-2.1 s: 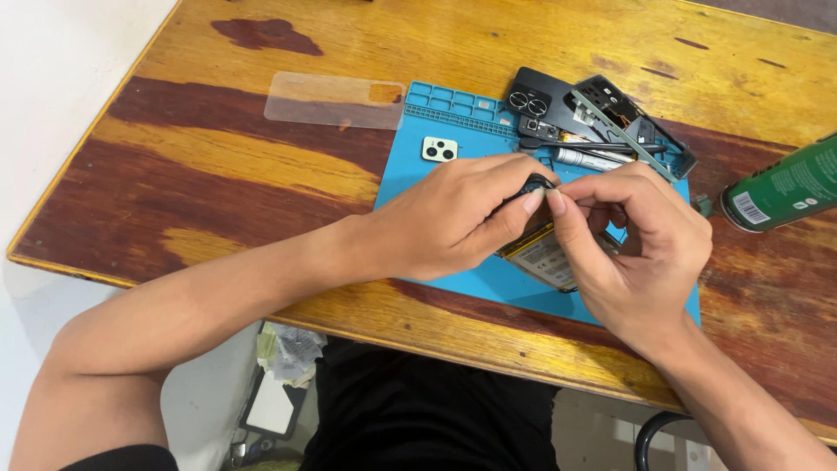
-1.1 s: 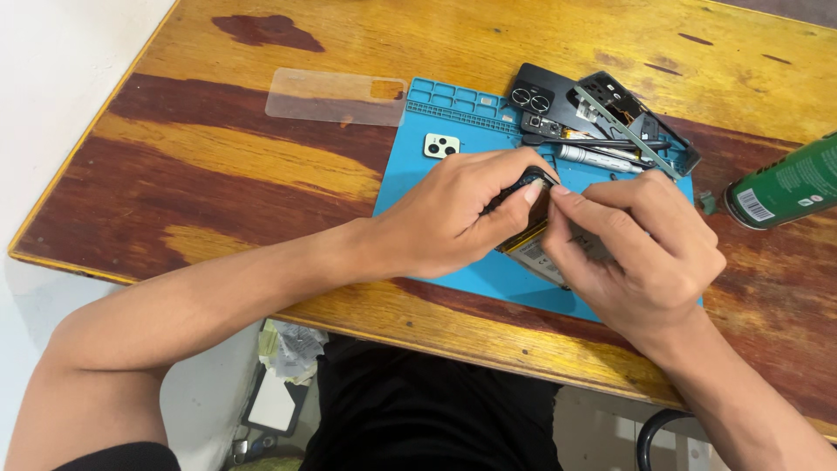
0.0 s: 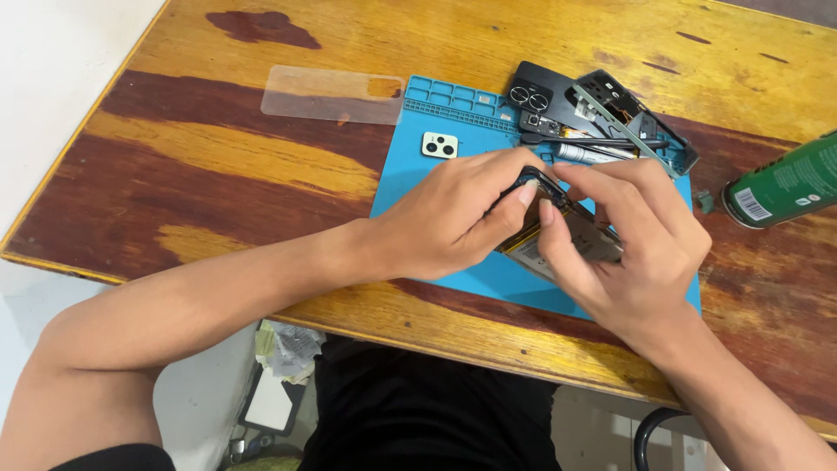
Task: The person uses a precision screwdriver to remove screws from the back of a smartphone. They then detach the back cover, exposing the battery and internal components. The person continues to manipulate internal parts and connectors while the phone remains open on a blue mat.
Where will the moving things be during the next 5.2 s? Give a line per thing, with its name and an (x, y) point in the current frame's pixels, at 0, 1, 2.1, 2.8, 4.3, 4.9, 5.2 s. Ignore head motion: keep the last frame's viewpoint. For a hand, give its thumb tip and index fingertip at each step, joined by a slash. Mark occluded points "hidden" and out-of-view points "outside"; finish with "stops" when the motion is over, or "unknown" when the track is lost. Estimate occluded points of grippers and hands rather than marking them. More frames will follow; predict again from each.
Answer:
left hand: (529, 192)/(539, 185) (519, 185)/(520, 191) (538, 207)/(552, 169) (541, 210)/(538, 189) (546, 209)/(557, 195) (541, 200)/(555, 194) (539, 198)/(555, 193)
right hand: (548, 200)/(564, 166) (602, 163)/(602, 132) (558, 173)/(568, 172) (553, 180)/(564, 174) (555, 190)/(563, 179) stops

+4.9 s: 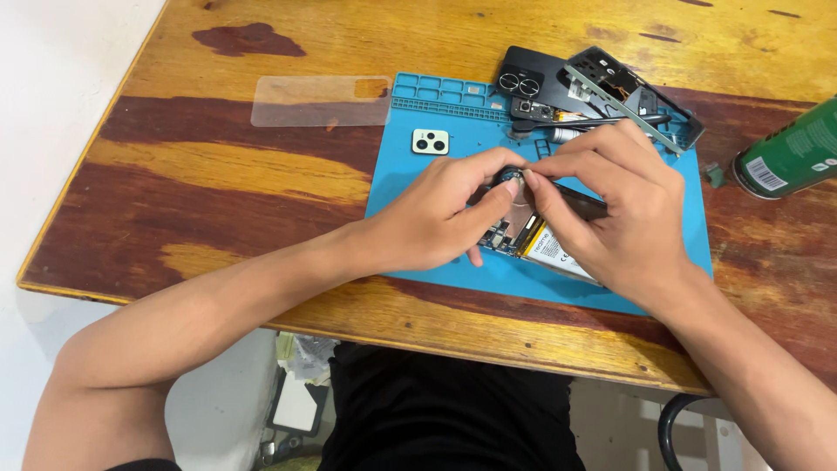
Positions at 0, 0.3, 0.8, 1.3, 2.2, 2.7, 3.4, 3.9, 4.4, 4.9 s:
left hand: (516, 189)/(533, 181) (514, 187)/(534, 180) (514, 183)/(534, 180) (515, 182)/(532, 188) (523, 200)/(540, 182) (515, 191)/(537, 179) (517, 197)/(537, 177) (513, 202)/(533, 175) stops
right hand: (534, 178)/(540, 166) (536, 178)/(540, 167) (536, 179)/(538, 166) (532, 176)/(534, 157) (534, 180)/(536, 169) (536, 180)/(530, 159) (531, 178)/(529, 164) (534, 184)/(526, 170) (533, 199)/(518, 175) (532, 206)/(510, 174)

